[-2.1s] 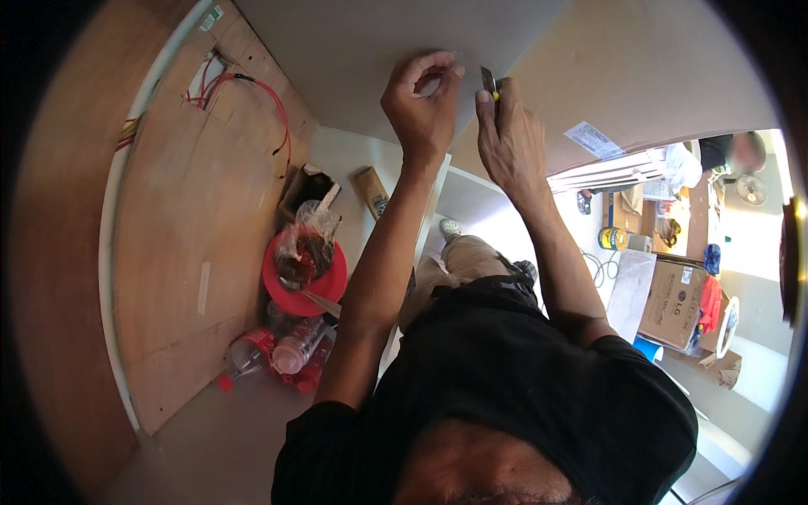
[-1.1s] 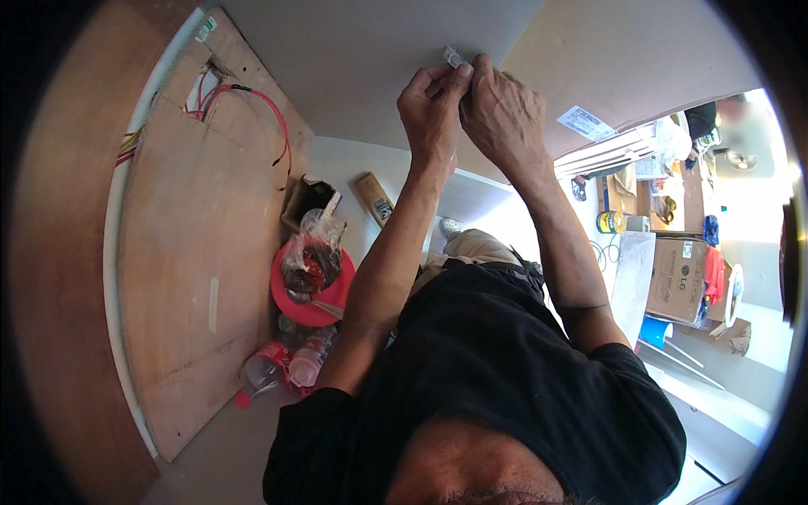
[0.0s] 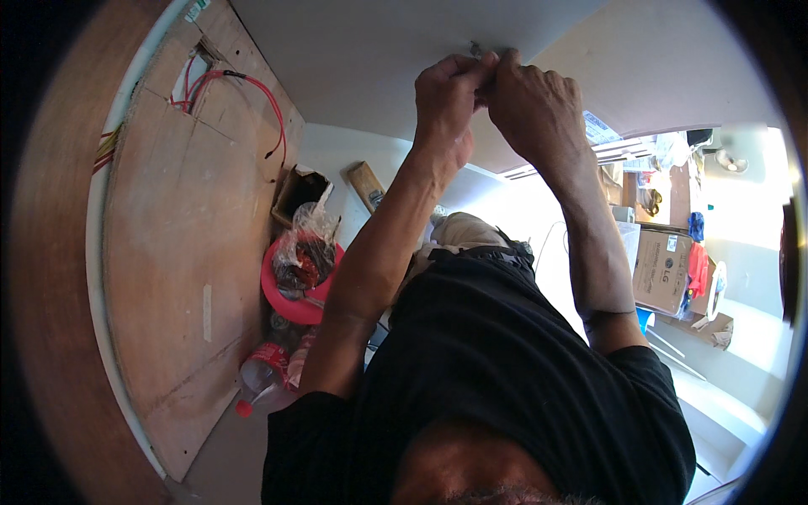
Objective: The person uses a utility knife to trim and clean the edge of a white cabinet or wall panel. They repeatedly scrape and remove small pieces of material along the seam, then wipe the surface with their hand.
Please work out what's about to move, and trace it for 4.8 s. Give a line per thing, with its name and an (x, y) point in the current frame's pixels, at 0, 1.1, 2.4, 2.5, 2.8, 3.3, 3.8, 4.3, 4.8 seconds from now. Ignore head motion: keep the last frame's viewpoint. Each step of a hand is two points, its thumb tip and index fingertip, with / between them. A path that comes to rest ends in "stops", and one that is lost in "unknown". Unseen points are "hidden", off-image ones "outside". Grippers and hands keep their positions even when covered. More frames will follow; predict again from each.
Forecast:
yellow and black utility knife: (494, 76) (506, 102) (520, 84) (519, 84) (519, 86) (522, 100) (489, 90) (474, 86) (448, 97)
left hand: (486, 56)/(494, 65) (497, 85)/(487, 83) (447, 70)/(469, 47) (447, 71)/(469, 50) (448, 52)/(466, 38) (439, 54)/(465, 46) (434, 54)/(457, 45) (436, 45)/(427, 42) (434, 97)/(430, 99)
right hand: (488, 85)/(509, 74) (491, 113)/(496, 80) (511, 87)/(518, 75) (511, 86)/(518, 74) (508, 84)/(517, 72) (510, 92)/(514, 84) (477, 82)/(489, 75) (462, 77)/(475, 75) (442, 74)/(451, 84)

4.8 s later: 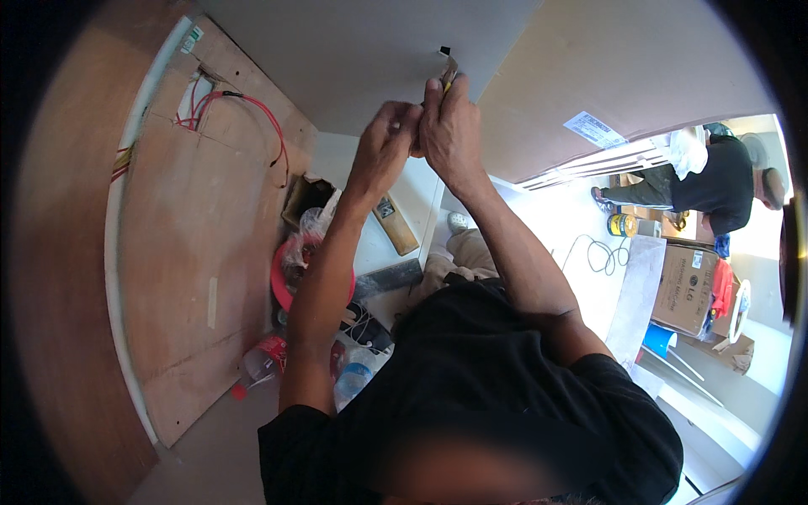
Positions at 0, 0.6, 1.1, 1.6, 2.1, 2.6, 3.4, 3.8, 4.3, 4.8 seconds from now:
yellow and black utility knife: (436, 105) (440, 114) (433, 115) (422, 117) (428, 121) (399, 115) (410, 118) (416, 119) (467, 138) (514, 143)
left hand: (419, 105)/(421, 108) (434, 134)/(439, 134) (422, 138)/(425, 141) (406, 131)/(416, 129) (417, 136)/(414, 130) (383, 127)/(379, 122) (430, 60)/(408, 62) (415, 61)/(407, 47) (422, 65)/(421, 65) (436, 56)/(427, 58)
right hand: (427, 82)/(439, 91) (436, 82)/(435, 96) (429, 82)/(429, 95) (420, 84)/(421, 100) (421, 81)/(412, 100) (400, 75)/(393, 100) (371, 95)/(388, 66) (409, 86)/(411, 73) (460, 112)/(458, 113) (505, 119)/(504, 118)

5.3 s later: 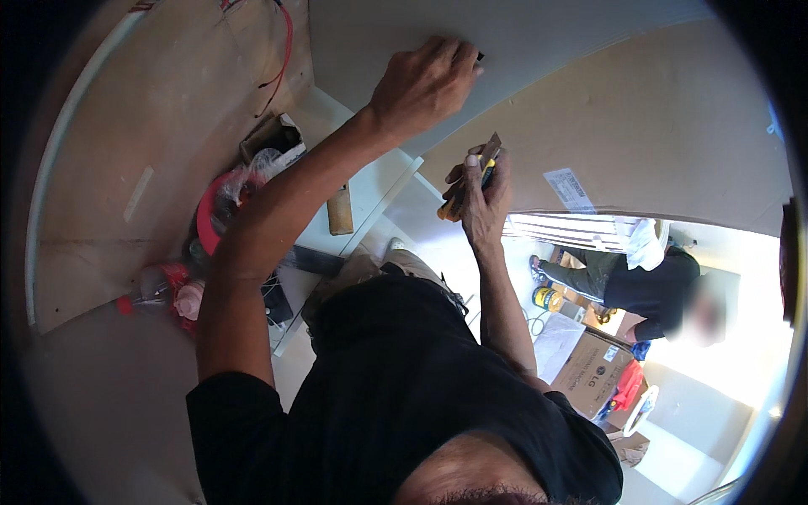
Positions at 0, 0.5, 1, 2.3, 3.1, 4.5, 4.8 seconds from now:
yellow and black utility knife: (472, 179) (481, 184) (482, 191) (532, 175) (458, 122) (410, 76) (403, 60)
left hand: (468, 66)/(462, 59) (468, 60)/(478, 67) (476, 56)/(471, 62) (516, 78)/(500, 55) (450, 105)/(437, 106) (409, 65)/(382, 76) (393, 44)/(369, 48)
right hand: (472, 154)/(472, 154) (486, 156)/(486, 153) (484, 168)/(485, 168) (520, 164)/(523, 168) (482, 95)/(462, 98) (447, 54)/(424, 62) (435, 38)/(412, 47)

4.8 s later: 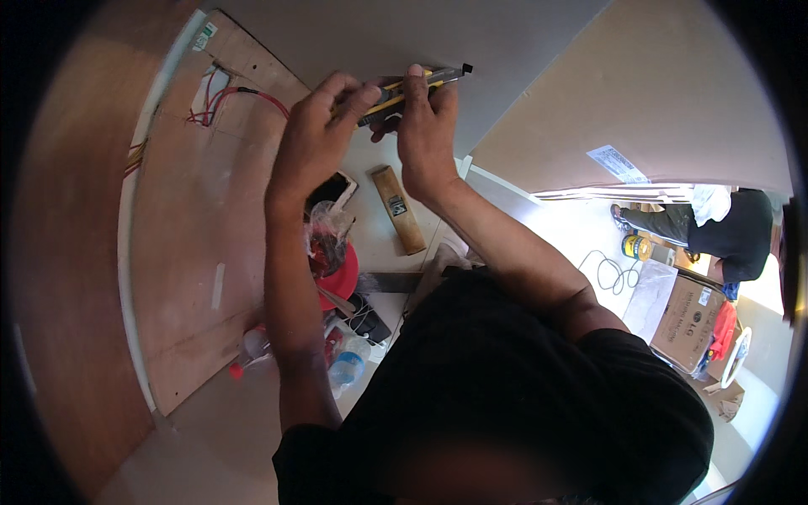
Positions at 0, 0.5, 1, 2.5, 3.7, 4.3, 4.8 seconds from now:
yellow and black utility knife: (398, 98) (452, 164) (443, 132) (438, 124) (457, 130) (463, 111) (464, 112)
left hand: (378, 92)/(361, 97) (440, 181)/(436, 193) (433, 154)/(425, 167) (418, 139)/(421, 158) (432, 170)/(445, 177) (436, 147)/(455, 153) (442, 146)/(460, 153)
right hand: (416, 64)/(402, 78) (456, 116)/(440, 122) (454, 84)/(433, 90) (447, 73)/(431, 88) (444, 102)/(456, 109) (454, 87)/(472, 86) (455, 86)/(472, 85)

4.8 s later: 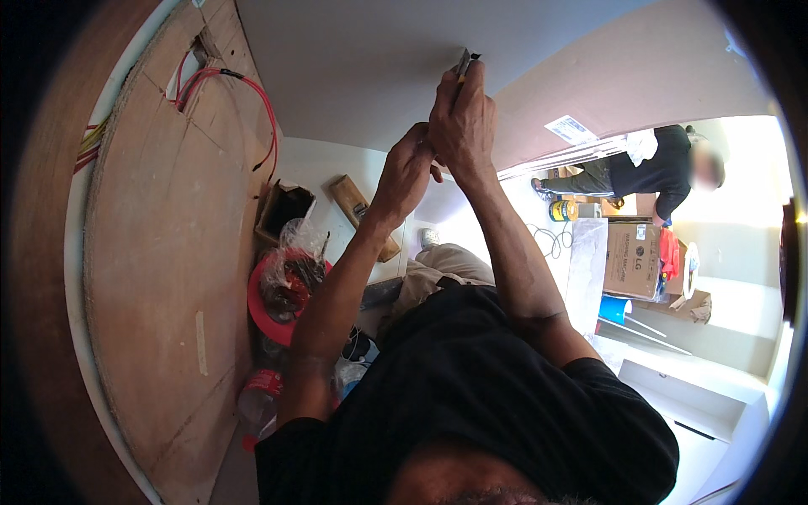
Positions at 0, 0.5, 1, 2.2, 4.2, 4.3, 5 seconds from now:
yellow and black utility knife: (452, 100) (457, 99) (460, 93) (460, 93) (445, 131) (447, 138) (484, 128)
left hand: (433, 133)/(446, 140) (444, 136)/(457, 145) (449, 135)/(459, 144) (445, 131)/(457, 141) (409, 90)/(405, 80) (416, 89)/(410, 78) (431, 86)/(428, 67)
right hand: (444, 75)/(458, 75) (447, 76)/(464, 75) (448, 73)/(467, 75) (452, 79)/(469, 77) (461, 80)/(441, 93) (463, 87)/(443, 100) (475, 104)/(479, 107)

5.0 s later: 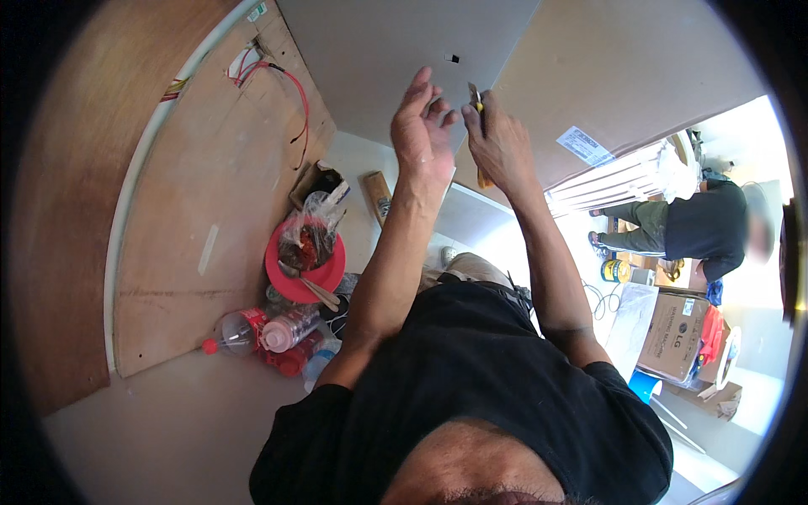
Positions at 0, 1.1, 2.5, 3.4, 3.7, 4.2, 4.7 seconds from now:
yellow and black utility knife: (480, 130) (468, 115) (437, 109) (453, 116) stops
left hand: (423, 87)/(428, 73) (428, 80)/(432, 75) (385, 101)/(392, 93) (383, 115)/(391, 109) (369, 131)/(374, 124) (375, 133)/(380, 126) (371, 137)/(376, 130)
right hand: (467, 106)/(479, 112) (449, 84)/(459, 99) (456, 72)/(434, 77) (461, 73)/(444, 86) (462, 74)/(442, 84) (456, 73)/(443, 87) (455, 75)/(438, 83)

